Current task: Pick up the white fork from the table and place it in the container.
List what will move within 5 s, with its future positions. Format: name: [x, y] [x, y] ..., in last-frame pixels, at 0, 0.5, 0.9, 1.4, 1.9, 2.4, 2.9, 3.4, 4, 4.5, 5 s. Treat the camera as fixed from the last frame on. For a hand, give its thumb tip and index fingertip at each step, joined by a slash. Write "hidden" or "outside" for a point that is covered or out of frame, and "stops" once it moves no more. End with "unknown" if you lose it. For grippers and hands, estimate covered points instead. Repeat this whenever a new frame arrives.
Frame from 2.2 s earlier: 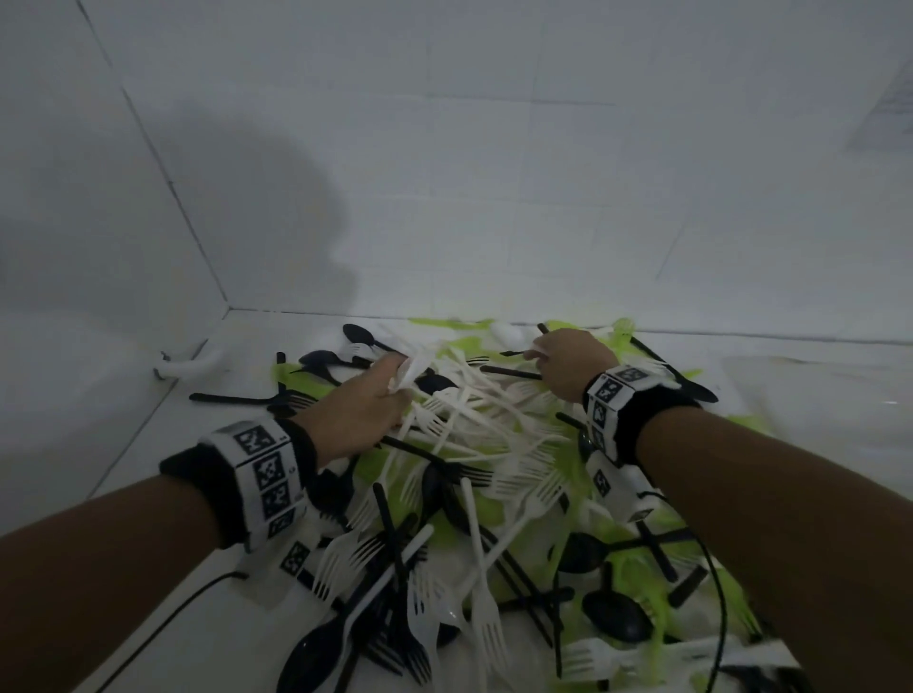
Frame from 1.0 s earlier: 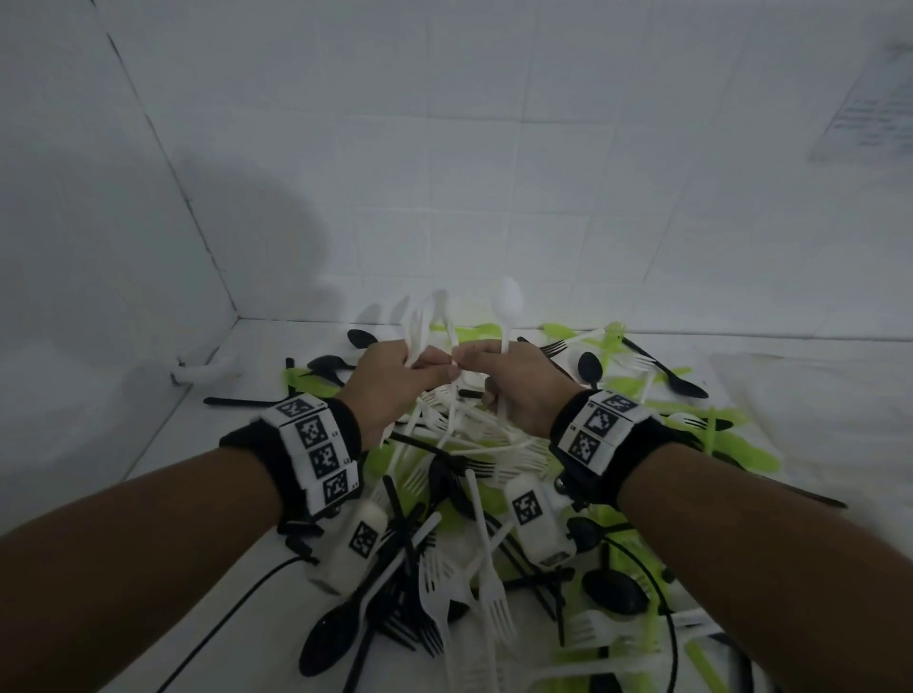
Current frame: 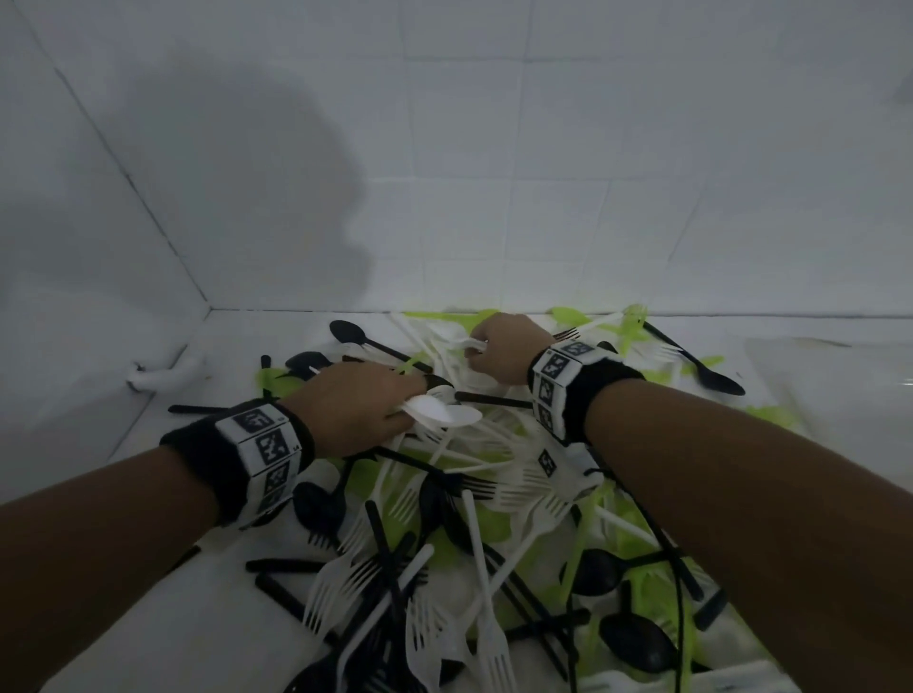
bunch of white plastic spoons: [432, 413] [443, 386] [484, 377] [418, 372] [421, 444] [382, 467] [379, 465] [404, 433] [441, 480] [449, 466] [442, 489]
white plastic spoon: [456, 337] [459, 332] [507, 337] [551, 301] [466, 359] [503, 342] [420, 400] [518, 361] [561, 393] [583, 452] [568, 413]
left hand: [417, 412]/[417, 406] [425, 385]/[434, 375] [453, 378]/[469, 369] [410, 376]/[409, 374] [421, 458]/[430, 432] [370, 499]/[389, 466] [355, 493]/[382, 442] [382, 456]/[401, 418] [445, 544]/[450, 432] [425, 486]/[442, 455] [428, 509]/[443, 476]
right hand: [467, 350]/[487, 362] [484, 334]/[489, 338] [516, 359]/[548, 364] [565, 315]/[577, 335] [473, 381]/[483, 368] [507, 361]/[521, 370] [434, 419]/[464, 434] [543, 378]/[552, 389] [580, 418]/[594, 428] [616, 494]/[627, 497] [590, 437]/[596, 446]

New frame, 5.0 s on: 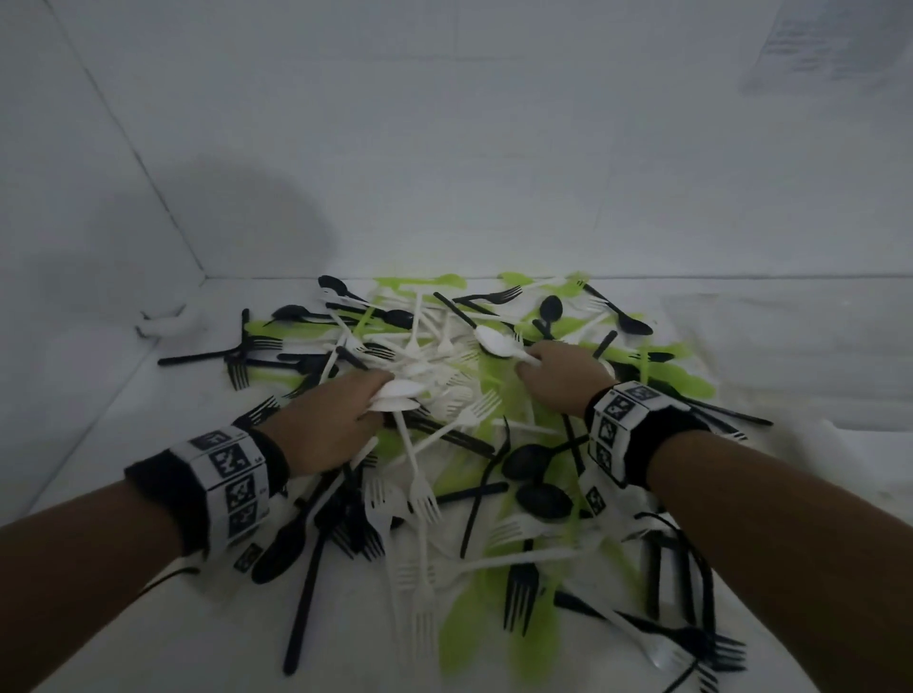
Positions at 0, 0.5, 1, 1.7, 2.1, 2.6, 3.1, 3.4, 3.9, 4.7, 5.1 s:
bunch of white plastic spoons: [395, 396] [338, 403] [348, 404] [250, 407] [245, 377] [314, 348] [441, 352] [503, 344] [579, 393] [588, 415] [555, 388]
white plastic spoon: [504, 346] [427, 376] [452, 333] [331, 390] [361, 322] [394, 321] [500, 313] [544, 321] [652, 331] [646, 364] [670, 355]
left hand: [382, 409]/[397, 388] [353, 439]/[343, 414] [354, 424]/[343, 421] [274, 475]/[274, 429] [259, 398]/[256, 382] [326, 386]/[336, 364] [470, 387]/[470, 379] [543, 380]/[558, 364] [621, 433]/[626, 422] [629, 443]/[634, 448] [570, 416]/[561, 405]
right hand: [521, 363]/[527, 373] [448, 415]/[453, 396] [468, 359]/[482, 360] [353, 427]/[359, 404] [368, 335]/[375, 326] [409, 335]/[416, 374] [495, 362]/[484, 320] [529, 363]/[500, 379] [631, 362]/[598, 362] [616, 385]/[596, 389] [639, 376]/[640, 399]

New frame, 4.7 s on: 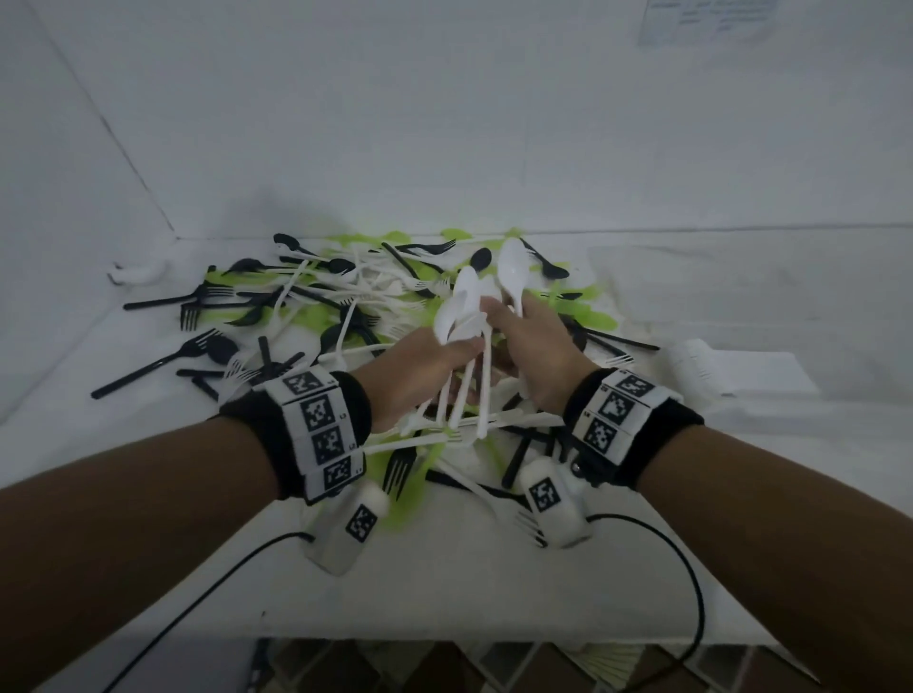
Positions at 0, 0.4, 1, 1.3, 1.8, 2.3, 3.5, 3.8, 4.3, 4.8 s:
bunch of white plastic spoons: [459, 323] [431, 300] [381, 268] [393, 289] [392, 290] [420, 301] [365, 284] [333, 287] [329, 360] [294, 316]
white plastic spoon: [514, 280] [532, 272] [445, 260] [463, 253] [506, 259] [446, 260] hidden hidden hidden hidden
left hand: [483, 340]/[497, 349] [442, 322]/[440, 316] [411, 291]/[425, 306] [397, 315]/[403, 330] [408, 306]/[410, 308] [413, 304]/[440, 307] [372, 273]/[389, 289] [338, 291]/[365, 299] [337, 392]/[322, 359] [300, 336]/[283, 338]
right hand: [486, 299]/[474, 305] [510, 292]/[507, 310] [426, 282]/[412, 289] [441, 277]/[429, 293] [478, 272]/[461, 284] [418, 279]/[405, 300] [385, 283]/[370, 267] [346, 317]/[321, 311] [381, 379]/[403, 315] [352, 334]/[378, 344]

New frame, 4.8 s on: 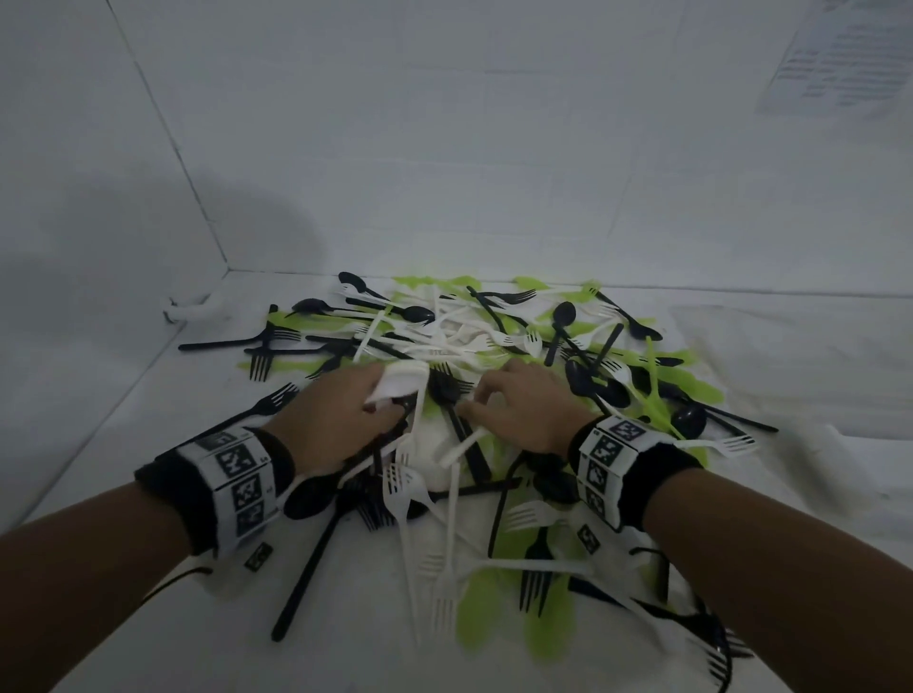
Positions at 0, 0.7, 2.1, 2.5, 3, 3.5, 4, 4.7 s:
bunch of white plastic spoons: [399, 381] [335, 377] [352, 271] [471, 317] [736, 390] outside outside [911, 506]
left hand: [404, 404]/[388, 407] [346, 397]/[339, 388] [353, 269]/[363, 285] [466, 317]/[464, 306] [757, 389]/[737, 384] outside/[880, 441] [863, 499]/[853, 453] [865, 501]/[835, 448]
right hand: [459, 402]/[478, 410] [419, 372]/[411, 378] [344, 306]/[366, 267] [510, 335]/[499, 322] [746, 393]/[736, 385] outside outside outside

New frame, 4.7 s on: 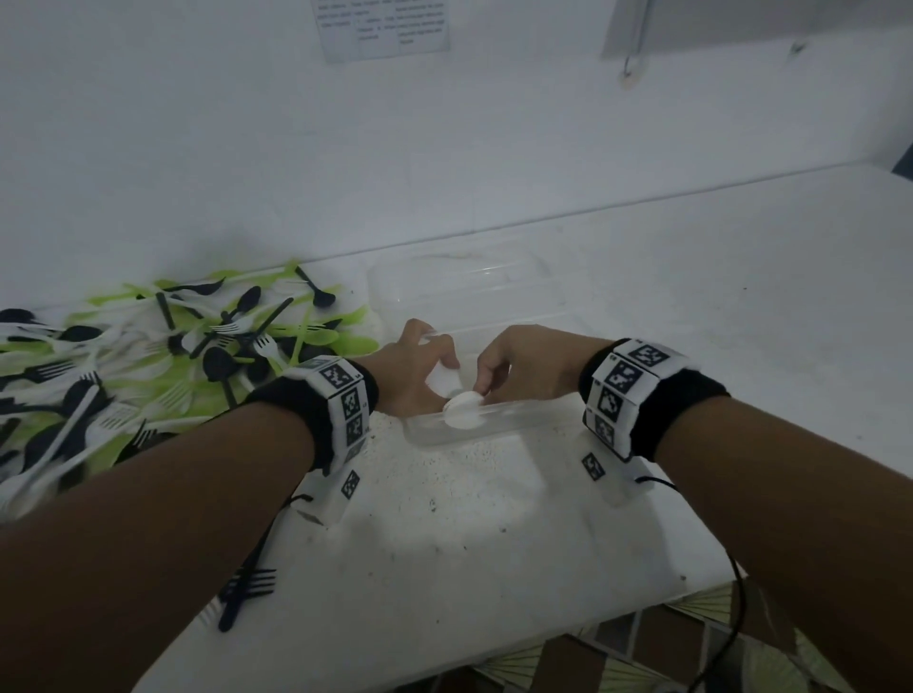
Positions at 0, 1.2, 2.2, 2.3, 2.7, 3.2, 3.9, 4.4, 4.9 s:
bunch of white plastic forks: hidden hidden hidden hidden hidden hidden hidden [240, 360] [204, 395]
left hand: [452, 413]/[447, 370] [449, 412]/[458, 365] [469, 387]/[463, 360] [452, 362]/[446, 344] [261, 358]/[224, 302] [162, 446]/[151, 397] [216, 469]/[214, 471] [148, 379]/[156, 383] [116, 447]/[97, 447]
right hand: [481, 400]/[480, 398] [520, 384]/[557, 381] [500, 355]/[530, 343] [485, 329]/[510, 329] [302, 305]/[334, 291] [260, 411]/[264, 391] [185, 382]/[181, 364] [266, 382]/[273, 384] [222, 418]/[243, 427]

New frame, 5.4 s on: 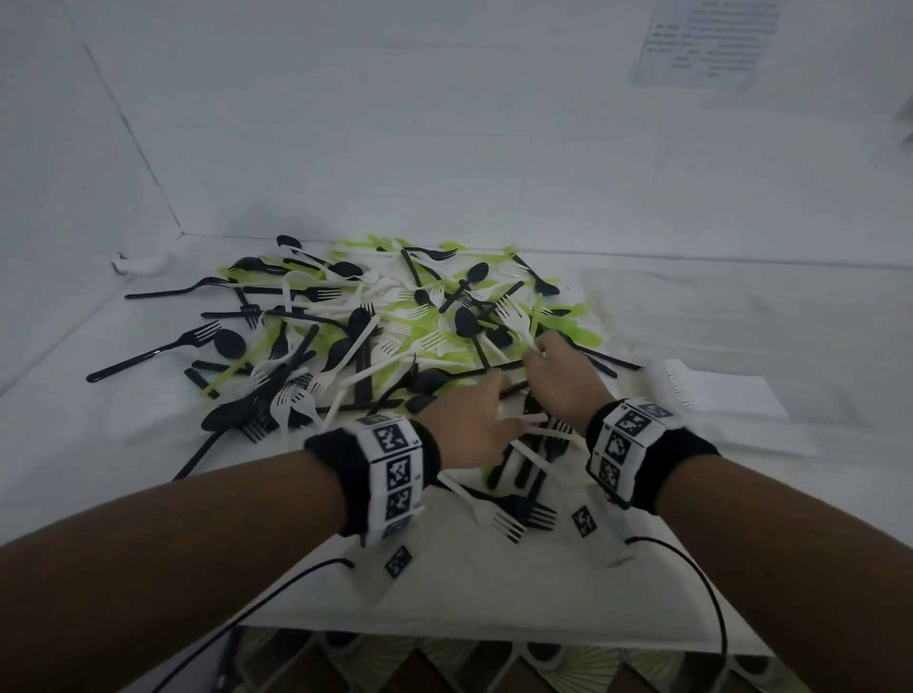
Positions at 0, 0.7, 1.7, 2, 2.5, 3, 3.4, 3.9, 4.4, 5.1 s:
bunch of white plastic forks: [519, 323] [502, 363] [486, 348] [493, 345] [418, 429] [422, 346] [458, 353] [486, 356] [500, 308] [517, 314]
white plastic fork: hidden hidden [389, 447] [399, 395] [329, 426] [316, 382] [383, 381] [398, 363] [409, 353] [415, 348]
left hand: [530, 419]/[510, 396] [478, 387]/[481, 380] [382, 460]/[375, 455] [412, 404]/[380, 432] [309, 465]/[328, 430] [314, 397]/[308, 426] [378, 392]/[360, 410] [395, 371]/[380, 387] [404, 367]/[389, 389] [402, 357]/[389, 376]
right hand: [527, 344]/[531, 363] [513, 386]/[509, 396] [497, 372]/[507, 355] [512, 371]/[522, 381] [431, 479]/[457, 469] [459, 372]/[473, 383] [476, 378]/[453, 366] [488, 379]/[492, 384] [506, 332]/[513, 350] [528, 342]/[537, 354]

